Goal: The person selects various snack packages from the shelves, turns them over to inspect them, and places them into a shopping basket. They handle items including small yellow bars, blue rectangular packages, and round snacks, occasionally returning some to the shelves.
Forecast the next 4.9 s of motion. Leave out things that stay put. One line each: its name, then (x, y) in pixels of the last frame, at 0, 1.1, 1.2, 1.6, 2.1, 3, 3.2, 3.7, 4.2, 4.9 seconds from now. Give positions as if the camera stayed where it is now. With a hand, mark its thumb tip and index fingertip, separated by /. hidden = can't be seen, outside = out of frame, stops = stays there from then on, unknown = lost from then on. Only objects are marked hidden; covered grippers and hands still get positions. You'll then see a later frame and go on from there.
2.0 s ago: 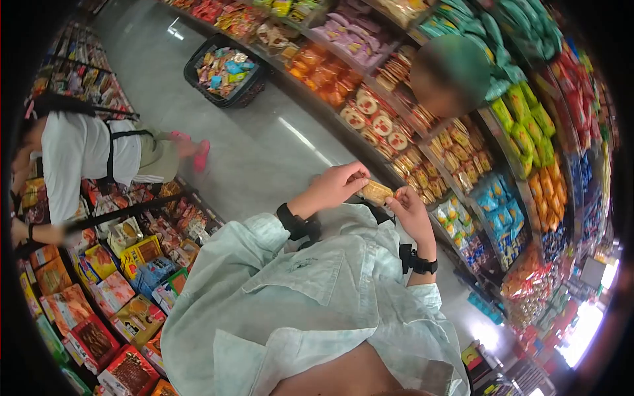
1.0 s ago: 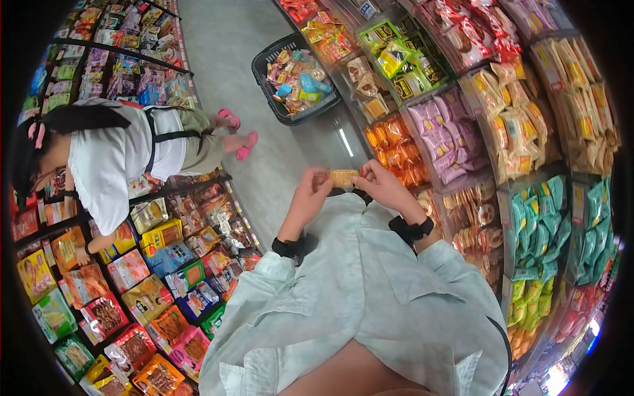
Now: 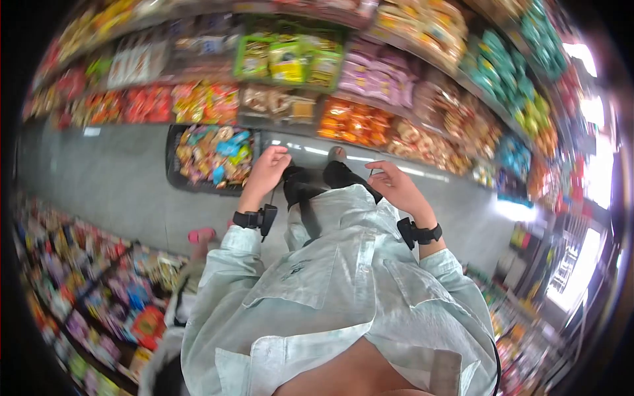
small yellow snack bar: hidden hidden hidden hidden hidden (510, 179) (514, 198) (510, 217) (488, 233) (453, 206)
left hand: (288, 158)/(286, 152) (428, 227)/(426, 218) (438, 225)/(435, 215) (467, 193)/(466, 186) (494, 142)/(492, 128) (509, 184)/(511, 174) (514, 202)/(515, 193) (510, 223)/(510, 212) (485, 242)/(483, 232) (452, 218)/(442, 211)
right hand: (371, 182)/(370, 168) (448, 258)/(448, 250) (451, 260)/(451, 251) (464, 250)/(464, 244) (490, 228)/(487, 225) (513, 202)/(511, 196) (517, 203)/(515, 194) (511, 221)/(512, 210) (492, 235)/(493, 221) (459, 201)/(455, 191)

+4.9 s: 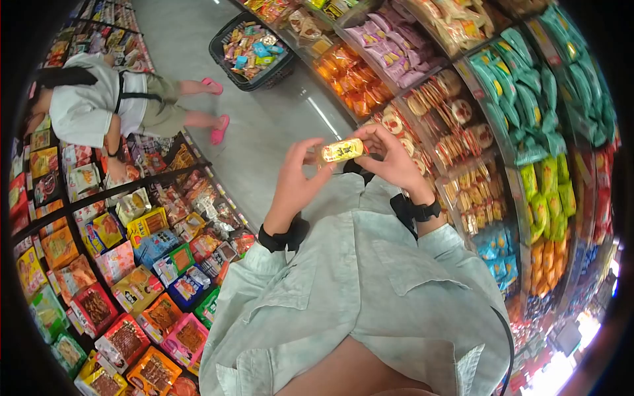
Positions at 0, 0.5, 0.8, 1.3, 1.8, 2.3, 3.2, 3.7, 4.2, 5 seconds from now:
small yellow snack bar: (342, 150) (302, 93) (257, 58) hidden hidden hidden hidden hidden hidden hidden
small yellow snack bar: hidden hidden hidden hidden hidden hidden hidden (470, 289) (444, 299) (349, 274)
left hand: (331, 166)/(321, 141) (297, 109)/(291, 105) (245, 64)/(247, 68) (241, 42)/(245, 42) (319, 124)/(322, 117) (394, 226)/(401, 216) (458, 216)/(454, 196) (475, 288)/(476, 279) (449, 294)/(446, 289) (335, 268)/(331, 263)
right hand: (357, 158)/(356, 135) (316, 98)/(312, 76) (269, 57)/(272, 40) (280, 65)/(289, 55) (343, 196)/(357, 185) (370, 279)/(380, 273) (453, 304)/(458, 298) (465, 310)/(470, 300) (443, 307)/(446, 299) (363, 282)/(365, 276)

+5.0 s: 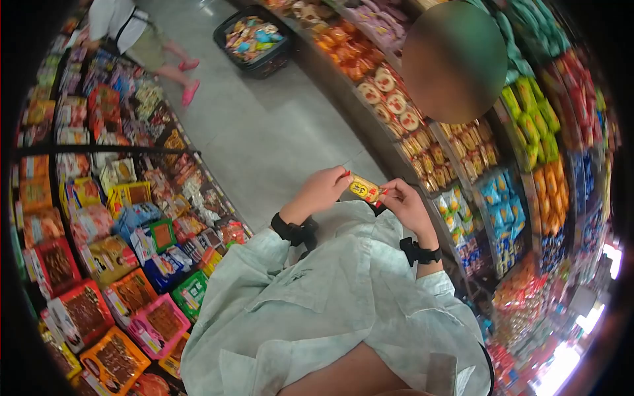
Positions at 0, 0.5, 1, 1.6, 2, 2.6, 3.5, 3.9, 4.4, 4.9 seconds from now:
small yellow snack bar: (365, 189) (292, 130) (260, 35) (227, 0) hidden hidden hidden hidden hidden hidden
small yellow snack bar: hidden hidden hidden hidden hidden hidden hidden hidden (476, 169) (481, 209)
left hand: (349, 178)/(343, 180) (277, 133)/(281, 144) (247, 37)/(252, 46) (220, 4)/(221, 5) (235, 13)/(237, 14) (301, 26)/(307, 25) (410, 152)/(413, 152) (472, 166)/(476, 172) (469, 176)/(473, 173) (476, 211)/(479, 199)
right hand: (382, 197)/(382, 190) (306, 120)/(303, 114) (272, 27)/(274, 23) outside outside (313, 67)/(321, 70) (348, 203)/(353, 206) (409, 242)/(409, 244) (457, 255)/(459, 253) (480, 246)/(481, 238)

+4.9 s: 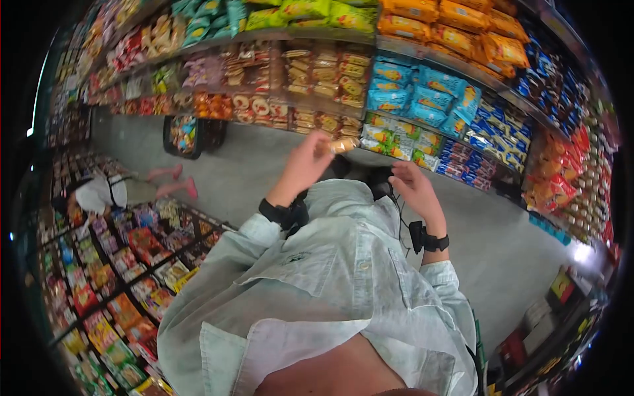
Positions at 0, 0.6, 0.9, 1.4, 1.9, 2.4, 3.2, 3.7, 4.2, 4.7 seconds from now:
small yellow snack bar: (342, 146) (292, 208) (238, 219) (196, 198) (162, 162) (138, 145) hidden hidden hidden hidden
left hand: (333, 155)/(326, 140) (277, 212)/(276, 207) (226, 221)/(229, 220) (192, 205)/(198, 208) (157, 168)/(163, 173) (136, 149)/(141, 151) (138, 123)/(141, 123) (148, 131)/(149, 130) (152, 91)/(154, 85) (153, 83)/(153, 82)
right hand: (392, 180)/(395, 166) (304, 209)/(307, 200) (246, 219)/(249, 213) (193, 192)/(196, 188) (163, 154)/(166, 150) (137, 143)/(140, 134) (143, 131)/(146, 125) (155, 126)/(159, 120) (163, 126)/(169, 121) (158, 134)/(164, 129)

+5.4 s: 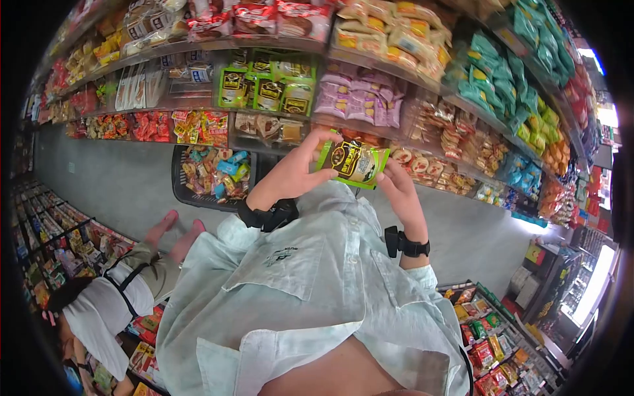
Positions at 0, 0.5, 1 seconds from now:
green and black snack packet: (354, 162) (370, 198) (366, 196)
left hand: (334, 175)/(338, 140) (368, 196)/(361, 190) (352, 202)/(339, 201)
right hand: (377, 173)/(374, 156) (402, 201)/(397, 193) (389, 191)/(385, 191)

